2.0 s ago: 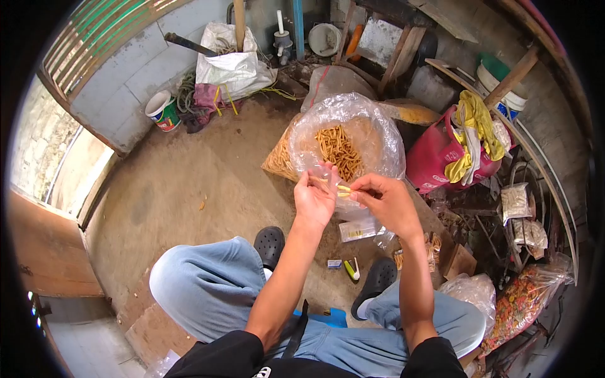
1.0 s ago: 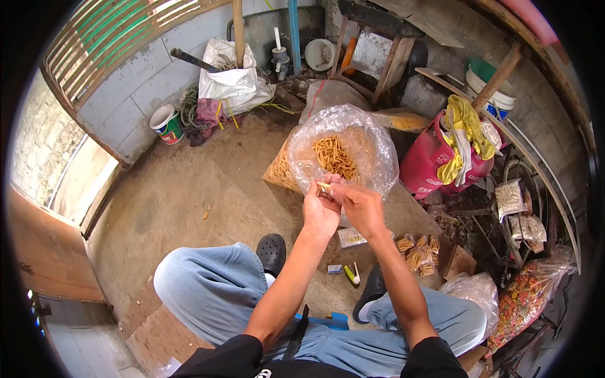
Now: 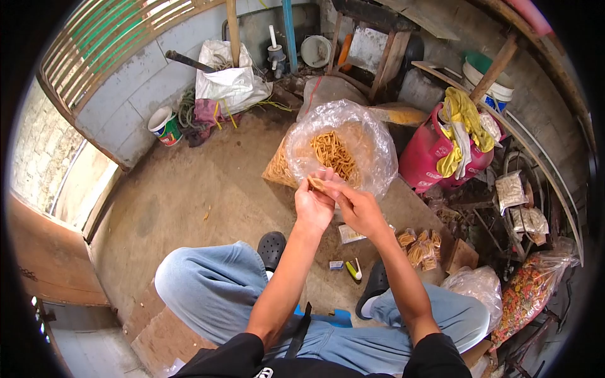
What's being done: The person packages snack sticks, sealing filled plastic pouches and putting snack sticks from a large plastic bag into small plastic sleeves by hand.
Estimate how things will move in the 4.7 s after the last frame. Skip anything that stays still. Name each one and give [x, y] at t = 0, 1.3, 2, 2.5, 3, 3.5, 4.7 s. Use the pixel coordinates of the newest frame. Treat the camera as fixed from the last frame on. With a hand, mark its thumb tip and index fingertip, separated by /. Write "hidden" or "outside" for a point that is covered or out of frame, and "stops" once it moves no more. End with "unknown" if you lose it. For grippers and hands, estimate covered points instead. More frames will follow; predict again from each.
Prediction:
small clear plastic sleeve: [320, 181] [299, 184] [296, 183] [300, 183] [298, 183] [303, 185] [304, 185]
few yellow snack sticks: [318, 183] [296, 184] [294, 183] [298, 184] [297, 185] [302, 186] [303, 186]
left hand: [303, 176]/[316, 172] [290, 179]/[296, 170] [288, 177]/[293, 168] [289, 176]/[295, 170] [289, 177]/[294, 173] [292, 178]/[296, 173] [294, 179]/[297, 176]
right hand: [336, 199]/[329, 186] [341, 178]/[340, 180] [343, 179]/[344, 178] [354, 191]/[356, 186] [346, 179]/[346, 174] [349, 183]/[349, 180] [342, 178]/[343, 178]

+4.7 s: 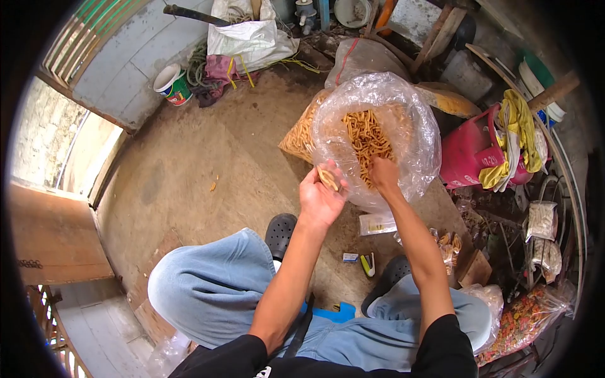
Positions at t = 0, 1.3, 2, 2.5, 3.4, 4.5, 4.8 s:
small clear plastic sleeve: [330, 179] [345, 181] [347, 186] [348, 188] [337, 178] [375, 189] [374, 189]
few yellow snack sticks: [328, 179] [342, 181] [345, 185] [346, 188] [335, 180] hidden hidden
small bunch of yellow snack sticks: hidden [397, 156] [394, 162] [397, 161] [384, 198] [373, 187] [374, 182]
left hand: [318, 168]/[322, 166] [330, 172]/[339, 165] [333, 178]/[341, 173] [334, 179]/[346, 174] [320, 170]/[331, 164] [355, 182]/[373, 174] [370, 188]/[380, 183]
right hand: [374, 165]/[374, 166] [411, 166]/[409, 158] [405, 170]/[404, 164] [407, 166]/[406, 159] [409, 204]/[407, 193] [395, 209]/[394, 196] [397, 204]/[395, 191]

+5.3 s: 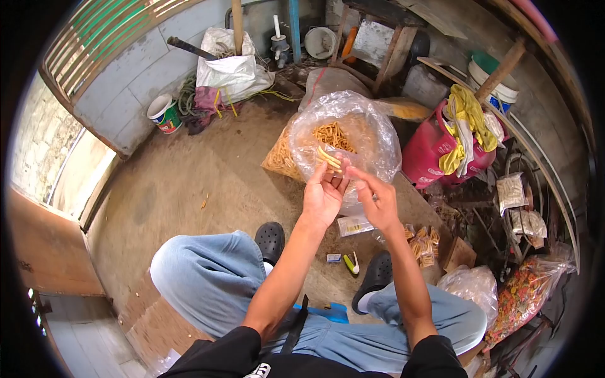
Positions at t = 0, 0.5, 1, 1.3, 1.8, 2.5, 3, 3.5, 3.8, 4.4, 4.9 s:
small clear plastic sleeve: [333, 161] [340, 165] [341, 174] [342, 175] [344, 174] [342, 174] [339, 174] [334, 174] [319, 181] [300, 179] [310, 178]
small bunch of yellow snack sticks: [330, 158] [337, 160] [341, 173] hidden hidden hidden hidden hidden hidden hidden hidden
left hand: [324, 163]/[334, 158] [327, 160]/[341, 161] [326, 164]/[331, 164] [328, 164]/[332, 163] [332, 165]/[336, 162] [327, 163]/[333, 160] [320, 164]/[326, 158] [313, 163]/[329, 163] [302, 167]/[315, 161] [289, 169]/[298, 167] [298, 172]/[306, 164]
right hand: [354, 185]/[354, 169] [357, 179]/[356, 164] [361, 177]/[361, 168] [363, 178]/[362, 169] [356, 181]/[356, 173] [359, 179]/[359, 170] [368, 174]/[370, 167] [353, 179]/[348, 174] [332, 196]/[333, 188] [366, 167]/[365, 162] [354, 167]/[350, 168]

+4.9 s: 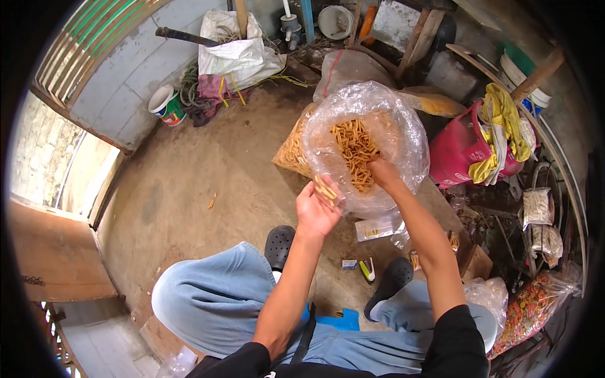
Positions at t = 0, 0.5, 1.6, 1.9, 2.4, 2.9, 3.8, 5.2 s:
small clear plastic sleeve: [327, 190] [329, 191] [329, 183] [337, 179] [343, 183] [357, 191] [362, 194] [364, 197]
pair of curved yellow snack sticks: hidden hidden [376, 161] [389, 189] [399, 196] [380, 191] [368, 193] hidden
left hand: [313, 182]/[323, 174] [314, 182]/[323, 175] [313, 177]/[326, 169] [317, 175]/[332, 167] [322, 180]/[339, 172] [338, 186]/[356, 177] [337, 185]/[353, 179] [351, 188]/[364, 185]
right hand: [375, 169]/[372, 169] [377, 171]/[376, 172] [388, 168]/[382, 164] [409, 197]/[400, 189] [418, 208]/[409, 196] [394, 205]/[390, 194] [386, 208]/[385, 196] [388, 210]/[387, 201]

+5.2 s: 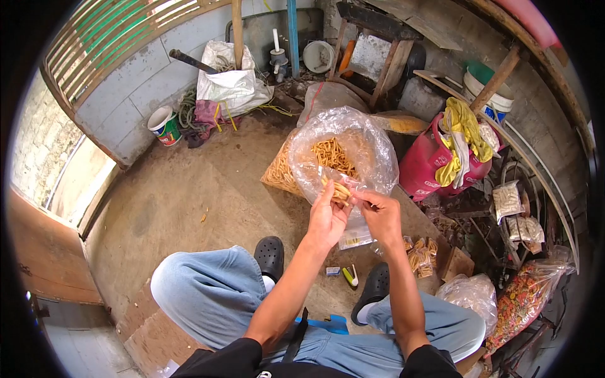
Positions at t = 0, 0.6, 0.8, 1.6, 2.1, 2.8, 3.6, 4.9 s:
small clear plastic sleeve: [339, 189] [340, 190] [340, 190] [338, 190] [339, 196] [308, 194] [307, 189] [306, 184]
left hand: [329, 182]/[339, 180] [319, 181]/[341, 176] [321, 185]/[342, 178] [323, 182]/[338, 181] [326, 180]/[342, 185] [296, 183]/[307, 182] [296, 180]/[306, 177] [294, 177]/[309, 173]
right hand: [360, 198]/[358, 190] [360, 202]/[356, 194] [360, 203]/[355, 195] [356, 199]/[358, 195] [350, 201]/[352, 187] [365, 179]/[362, 174] [340, 190]/[336, 188] [347, 171]/[343, 171]

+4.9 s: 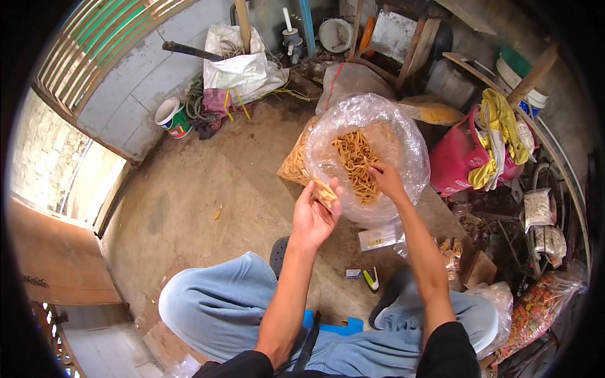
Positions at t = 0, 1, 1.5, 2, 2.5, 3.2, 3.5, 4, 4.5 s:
small clear plastic sleeve: [325, 193] [352, 194] [351, 194] [359, 198] [362, 199] [370, 199] [367, 196] stops
few long yellow snack sticks: [370, 167] [370, 200] [374, 202] [378, 201] [370, 198] hidden hidden hidden hidden
left hand: [310, 183]/[328, 179] [331, 190]/[346, 183] [336, 194]/[347, 185] [347, 199]/[350, 189] [348, 200]/[355, 192] [364, 204]/[367, 193] [364, 204]/[364, 191] [361, 202]/[364, 190] [352, 197]/[360, 190]
right hand: [372, 169]/[368, 168] [393, 210]/[396, 200] [396, 215]/[397, 204] [403, 208]/[403, 198] [390, 208]/[389, 201] [396, 206]/[396, 197] [389, 211]/[389, 199] [387, 212]/[383, 199] [398, 216]/[387, 202]

